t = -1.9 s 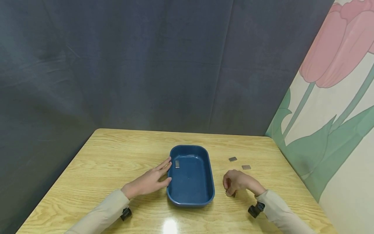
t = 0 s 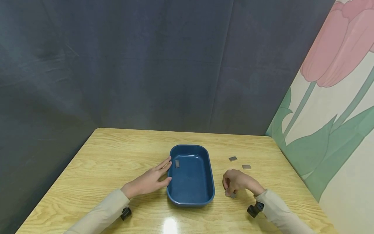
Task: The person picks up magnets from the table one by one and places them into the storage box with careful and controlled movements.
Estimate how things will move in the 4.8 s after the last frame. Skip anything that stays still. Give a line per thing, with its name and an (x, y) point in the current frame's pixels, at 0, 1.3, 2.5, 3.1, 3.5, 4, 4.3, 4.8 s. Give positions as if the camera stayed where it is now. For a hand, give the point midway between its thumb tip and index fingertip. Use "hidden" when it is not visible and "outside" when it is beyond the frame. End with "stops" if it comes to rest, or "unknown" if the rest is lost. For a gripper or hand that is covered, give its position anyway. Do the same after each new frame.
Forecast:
small rectangular silver magnet: (231, 194) (230, 193) (227, 185) (224, 180) (223, 178) (221, 175) (220, 174) (218, 171)
right hand: (231, 192) (231, 191) (229, 181) (228, 176) (227, 173) (224, 170) (223, 169) (223, 166)

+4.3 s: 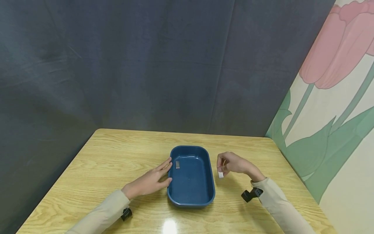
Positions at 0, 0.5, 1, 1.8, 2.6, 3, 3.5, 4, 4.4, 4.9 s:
small rectangular silver magnet: (220, 174) (218, 171) (218, 166) (214, 161) (208, 159) (205, 160) (202, 160) (201, 161) stops
right hand: (223, 169) (223, 166) (223, 162) (217, 157) (212, 154) (209, 155) (206, 156) stops

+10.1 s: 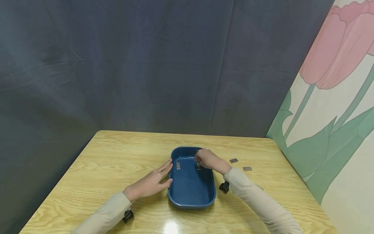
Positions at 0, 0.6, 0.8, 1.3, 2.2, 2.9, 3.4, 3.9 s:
right hand: (205, 162) (204, 161) (204, 162) (206, 160) (207, 162) (210, 162) (216, 161) (223, 161)

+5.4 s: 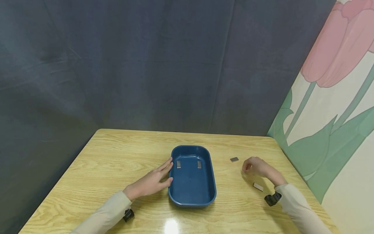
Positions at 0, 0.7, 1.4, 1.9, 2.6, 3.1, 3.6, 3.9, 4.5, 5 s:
small rectangular silver magnet: (258, 187) (258, 187) (259, 187) (259, 188) (257, 187) (257, 188) (255, 186) (253, 185) (250, 183) (247, 183)
right hand: (249, 172) (258, 182) (260, 185) (259, 185) (258, 185) (256, 184) (254, 182) (253, 182) (251, 180) (248, 179)

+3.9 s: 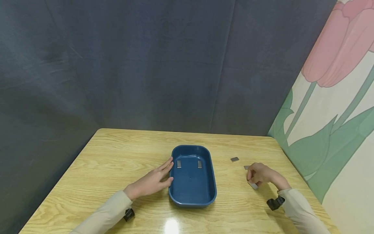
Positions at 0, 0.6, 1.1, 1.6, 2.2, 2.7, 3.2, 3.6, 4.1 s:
small rectangular silver magnet: (253, 185) (250, 183) (248, 182) (246, 181) (242, 179) (239, 177) (236, 176) (234, 175) (228, 173)
right hand: (254, 181) (251, 180) (248, 179) (247, 178) (245, 174) (241, 172) (240, 172) (238, 172) (233, 169)

